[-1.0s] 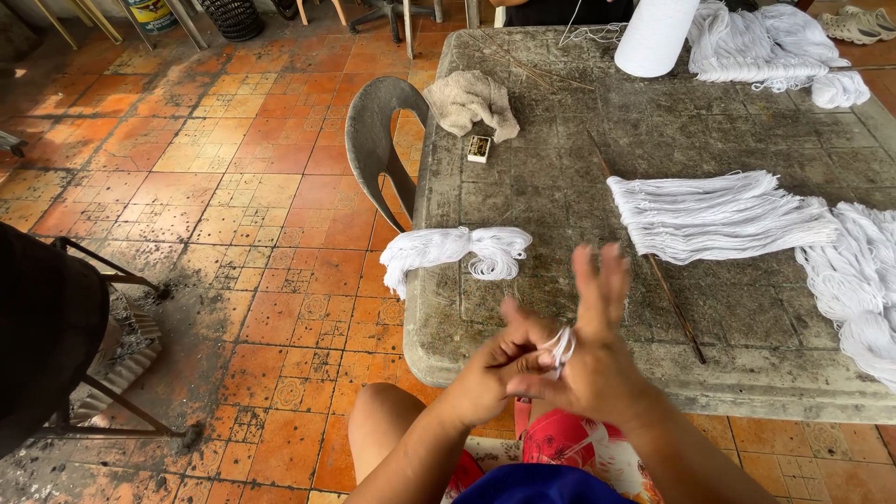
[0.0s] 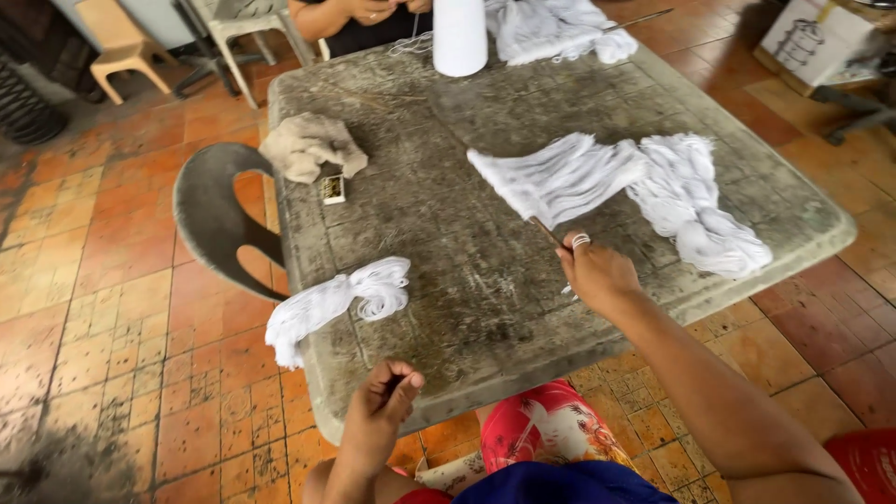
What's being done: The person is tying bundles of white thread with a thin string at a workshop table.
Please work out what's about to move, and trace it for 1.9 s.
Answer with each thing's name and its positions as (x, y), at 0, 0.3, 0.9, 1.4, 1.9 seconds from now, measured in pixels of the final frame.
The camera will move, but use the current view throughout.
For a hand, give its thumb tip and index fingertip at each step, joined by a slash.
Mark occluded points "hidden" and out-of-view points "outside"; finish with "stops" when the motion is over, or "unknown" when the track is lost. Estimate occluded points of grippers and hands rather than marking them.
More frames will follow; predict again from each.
stick with white thread loops: (549, 182) (489, 179) (532, 310) (684, 61) (617, 180)
short white tying string: (578, 244) (669, 227) (610, 259) (759, 37) (580, 225)
left hand: (416, 378)/(414, 387) (371, 285)/(358, 257) (470, 277)/(471, 242) (340, 330)/(344, 304) (348, 302)/(340, 274)
right hand: (563, 253)/(569, 255) (625, 252)/(625, 256) (583, 292)/(577, 275) (717, 78)/(762, 92) (545, 260)/(544, 224)

